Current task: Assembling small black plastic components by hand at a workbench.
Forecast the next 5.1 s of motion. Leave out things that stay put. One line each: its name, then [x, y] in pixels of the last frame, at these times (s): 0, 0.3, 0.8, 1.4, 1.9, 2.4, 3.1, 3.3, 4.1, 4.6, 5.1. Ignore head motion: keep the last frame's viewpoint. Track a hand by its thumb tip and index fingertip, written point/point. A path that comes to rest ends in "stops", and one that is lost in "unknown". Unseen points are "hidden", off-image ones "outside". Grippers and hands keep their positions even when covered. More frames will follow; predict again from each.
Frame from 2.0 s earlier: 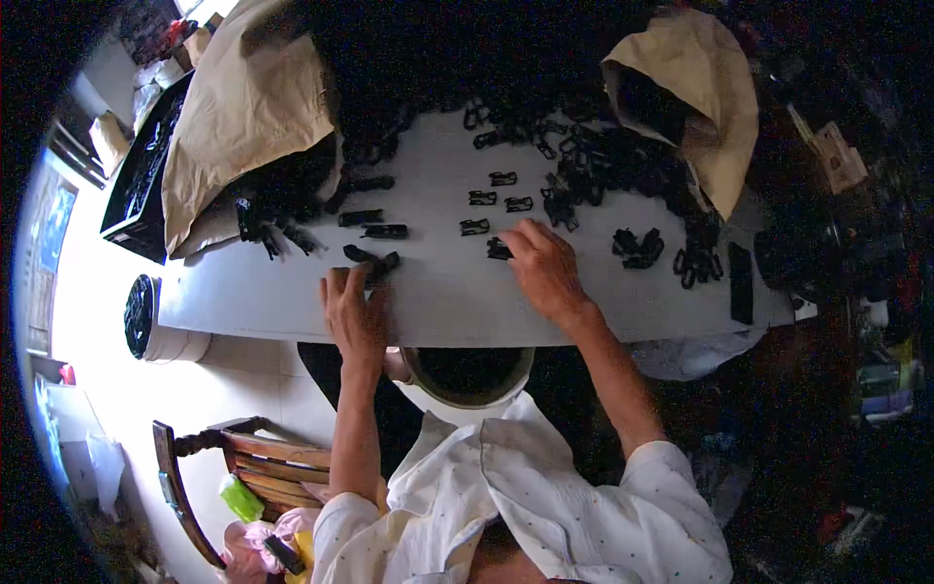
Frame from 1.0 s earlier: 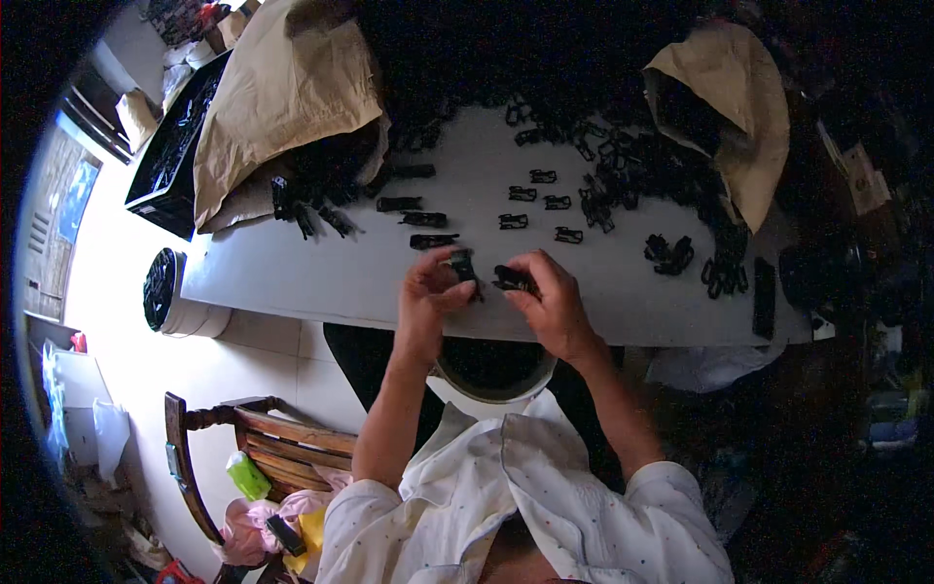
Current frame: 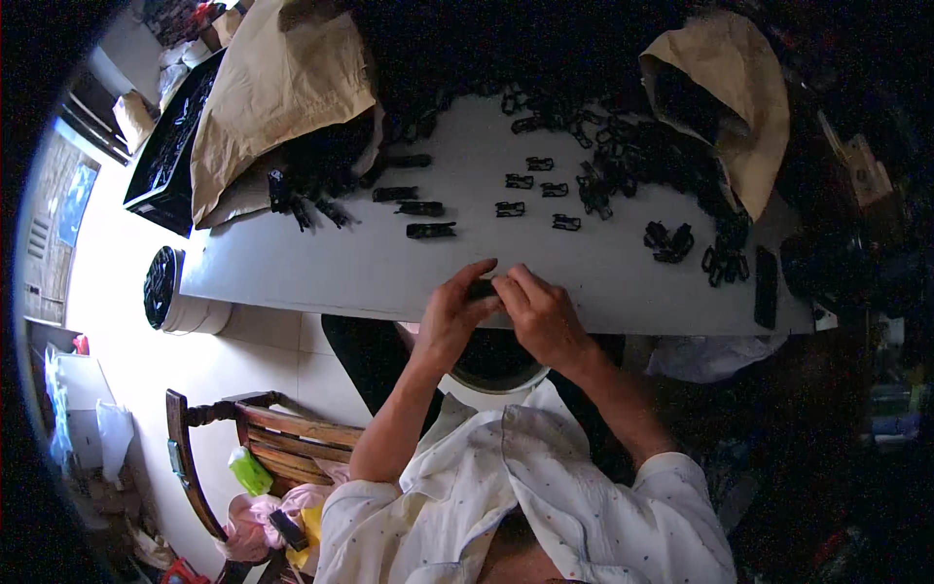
long black forked clip body: [480, 289] [475, 318] [480, 348] hidden hidden hidden hidden hidden hidden hidden hidden
long black forked clip body: [429, 229] [429, 229] [429, 229] [429, 229] [429, 229] [429, 229] [429, 229] [430, 230] [473, 251] [494, 266] [501, 273]
small black clip insert: [495, 289] [493, 321] hidden hidden hidden hidden hidden hidden hidden hidden hidden
small black clip insert: [566, 222] [566, 222] [566, 222] [566, 222] [566, 222] [566, 222] [567, 224] [564, 219] [529, 246] [513, 266] [517, 275]
black plastic loop frame: hidden hidden hidden hidden hidden [599, 259] [581, 228] [575, 221] [537, 250] [515, 266] [518, 275]
left hand: [493, 288]/[496, 269] [491, 322]/[495, 293] [493, 358]/[492, 339] [474, 321]/[482, 312] [529, 316]/[531, 313] [596, 265]/[594, 259] [497, 266]/[499, 236] [419, 255]/[421, 226] [454, 243]/[464, 250] [477, 251]/[493, 254] [503, 274]/[509, 262]
right hand: [510, 301]/[501, 282] [493, 340]/[501, 305] [589, 298]/[589, 282] [647, 222]/[658, 212] [656, 221]/[661, 208] [626, 251]/[634, 240] [573, 244]/[576, 222] [570, 231]/[573, 211] [534, 259]/[535, 240] [517, 280]/[511, 255] [522, 291]/[519, 271]

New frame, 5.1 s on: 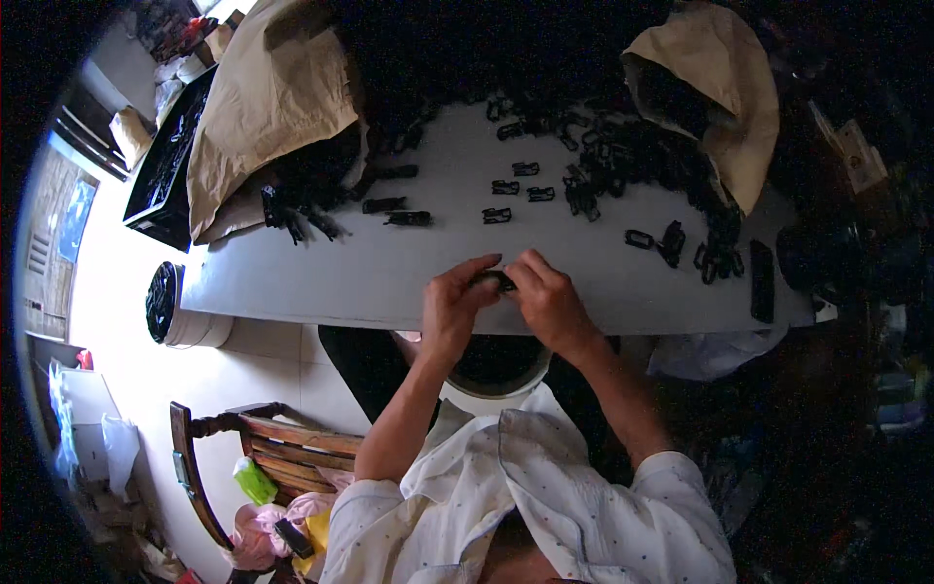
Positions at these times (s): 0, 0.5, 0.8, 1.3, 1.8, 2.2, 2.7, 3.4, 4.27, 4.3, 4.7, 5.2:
long black forked clip body: [489, 279] [490, 323] hidden hidden hidden hidden hidden hidden hidden hidden hidden hidden
long black forked clip body: [409, 218] [409, 218] [409, 218] [407, 219] [439, 262] [444, 261] [456, 270] [467, 301] hidden hidden hidden hidden
small black clip insert: [505, 280] [504, 326] hidden hidden hidden hidden hidden hidden hidden hidden hidden hidden
small black clip insert: [496, 215] [496, 215] [496, 215] [496, 215] [497, 214] [493, 216] [472, 267] [486, 303] hidden hidden hidden hidden
black plastic loop frame: [506, 280] [501, 326] hidden hidden hidden hidden hidden hidden hidden hidden hidden hidden
black plastic loop frame: [639, 239] [639, 239] [642, 234] [615, 245] [510, 211] [498, 215] [472, 267] [486, 303] hidden hidden hidden hidden
black plastic loop frame: hidden hidden hidden hidden hidden hidden hidden hidden [627, 241] [622, 243] [626, 257] [551, 194]
left hand: [491, 280]/[497, 268] [496, 327]/[500, 316] [489, 365]/[500, 353] [403, 229]/[412, 208] [436, 271]/[433, 252] [432, 264]/[438, 254] [442, 261]/[458, 260] [479, 310]/[483, 288] [486, 364]/[494, 349] [487, 364]/[495, 349] [411, 309]/[423, 299] [380, 232]/[380, 203]
right hand: [511, 296]/[507, 276] [506, 329]/[514, 302] [617, 238]/[627, 225] [616, 256]/[626, 240] [516, 224]/[510, 202] [512, 224]/[504, 206] [488, 272]/[479, 257] [483, 323]/[497, 295] [638, 235]/[643, 230] [631, 235]/[635, 231] [636, 261]/[627, 238] [561, 202]/[554, 182]

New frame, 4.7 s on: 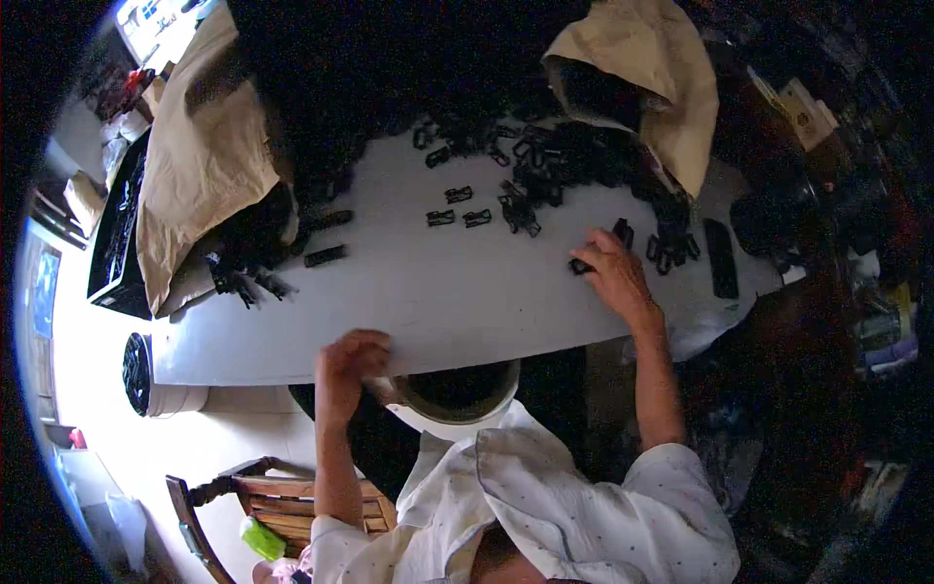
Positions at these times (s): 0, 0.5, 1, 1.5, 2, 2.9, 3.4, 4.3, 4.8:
small black clip insert: [477, 218] [483, 216] [474, 218] [469, 231] [460, 238] [459, 236] [447, 263] [433, 275] [418, 284]
black plastic loop frame: [581, 264] [495, 214] [486, 216] [477, 231] [467, 237] [470, 234] [464, 261] [451, 275] [433, 284]
left hand: [373, 352]/[383, 341] [331, 280]/[325, 251] [331, 271]/[328, 246] [331, 274]/[331, 252] [338, 281]/[335, 260] [342, 274]/[336, 264] [412, 278]/[413, 271] [431, 287]/[431, 284] [431, 291]/[424, 282]
right hand: [591, 266]/[579, 245] [506, 220]/[496, 201] [500, 220]/[488, 201] [492, 231]/[481, 218] [479, 239]/[469, 227] [475, 247]/[469, 226] [465, 271]/[461, 251] [449, 284]/[441, 258] [442, 294]/[434, 270]

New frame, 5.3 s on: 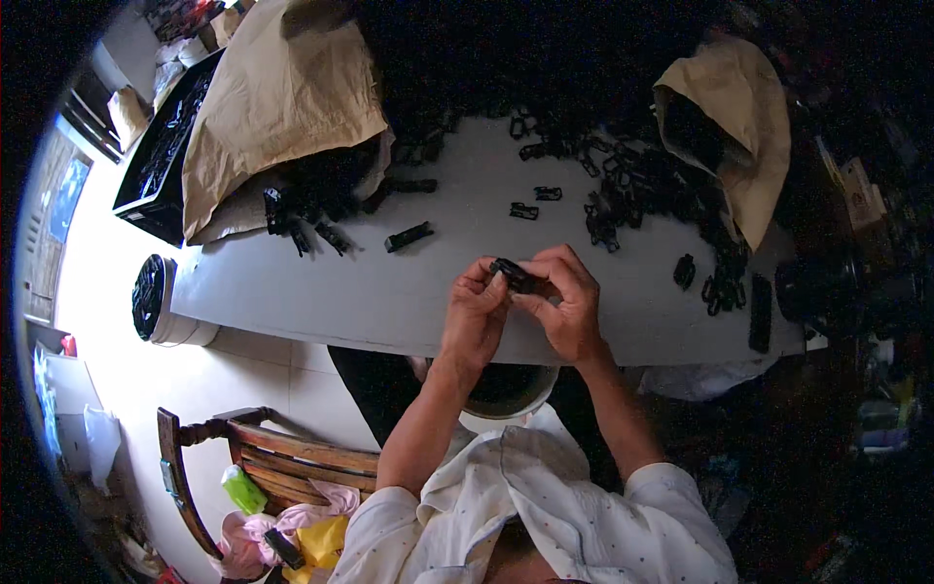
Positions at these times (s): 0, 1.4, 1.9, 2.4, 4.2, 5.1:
long black forked clip body: [409, 237] [409, 237] [403, 230] [417, 226] [521, 315] [486, 383]
small black clip insert: [512, 274] [545, 272] [556, 274] [569, 296] [525, 311] hidden
black plastic loop frame: [518, 277] [545, 272] [556, 274] [569, 296] [525, 311] hidden
black plastic loop frame: hidden hidden hidden hidden [695, 280] [681, 263]
left hand: [502, 273]/[504, 267] [454, 277]/[447, 260] [399, 244]/[394, 217] [400, 237]/[399, 209] [519, 316]/[517, 300] [482, 391]/[486, 374]
right hand: [519, 293]/[523, 267] [542, 280]/[531, 271] [572, 272]/[546, 264] [586, 293]/[565, 289] [530, 329]/[529, 303] [674, 260]/[685, 257]

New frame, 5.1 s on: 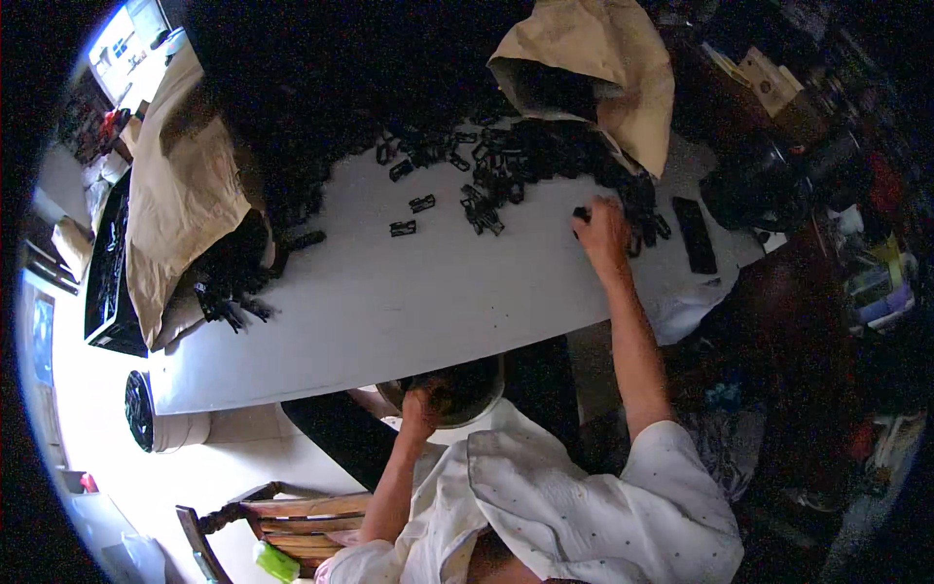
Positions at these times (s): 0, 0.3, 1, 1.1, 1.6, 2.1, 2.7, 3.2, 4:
long black forked clip body: [305, 241] [305, 241] [305, 241] [305, 241] [305, 241] [305, 241] [307, 235] [323, 254] [381, 305]
small black clip insert: [403, 228] [403, 228] [403, 228] [403, 228] [403, 228] [403, 228] [410, 225] [412, 231] [395, 300]
black plastic loop frame: hidden [544, 239] [542, 308] [542, 308] [509, 335] [420, 287] [417, 221] [418, 231] [399, 299]
black plastic loop frame: hidden [539, 240] [500, 268] stops
black plastic loop frame: [582, 218] [553, 231] [574, 231] [577, 250] stops
left hand: [443, 404]/[442, 387] [476, 404]/[481, 385] [466, 316]/[473, 301] [466, 316]/[473, 302] [493, 330]/[491, 306] [407, 294]/[399, 291] [325, 248]/[324, 234] [327, 258]/[325, 237] [372, 298]/[381, 292]
right hand: [580, 217]/[590, 210] [549, 227]/[550, 223] [574, 262]/[567, 246] [562, 283]/[557, 265] [510, 333]/[505, 318] [444, 294]/[433, 274] [431, 227]/[418, 208] [429, 235]/[420, 219] [412, 306]/[397, 292]

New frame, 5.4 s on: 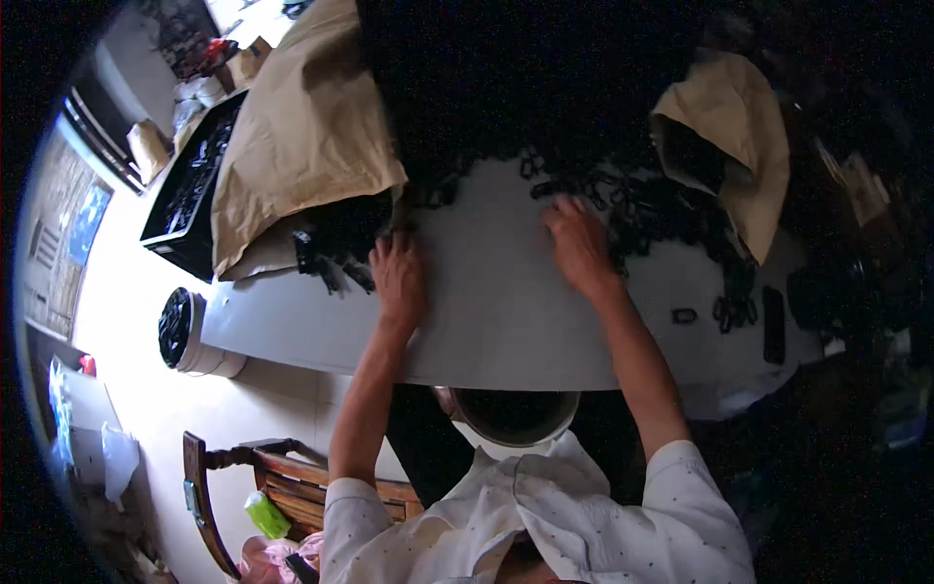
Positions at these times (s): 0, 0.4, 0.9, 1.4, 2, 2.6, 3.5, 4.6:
long black forked clip body: [397, 234] [473, 291] [476, 300] [479, 308] [485, 309] [489, 312] [526, 345] hidden
small black clip insert: [562, 227] [562, 227] [562, 227] [564, 308] [563, 316] [561, 319] [548, 349] hidden
black plastic loop frame: hidden [620, 305] [593, 301] [619, 311] [572, 319] [566, 319] [550, 350] hidden
left hand: [418, 258]/[418, 236] [462, 308]/[472, 285] [523, 268]/[525, 245] [543, 305]/[557, 294] [484, 321]/[484, 292] [474, 328]/[477, 306] [519, 347]/[529, 333] [546, 401]/[563, 392]
right hand: [565, 233]/[554, 215] [621, 307]/[613, 288] [588, 299]/[573, 288] [602, 322]/[599, 297] [565, 326]/[575, 304] [564, 330]/[574, 313] [550, 361]/[548, 338] [623, 279]/[628, 263]

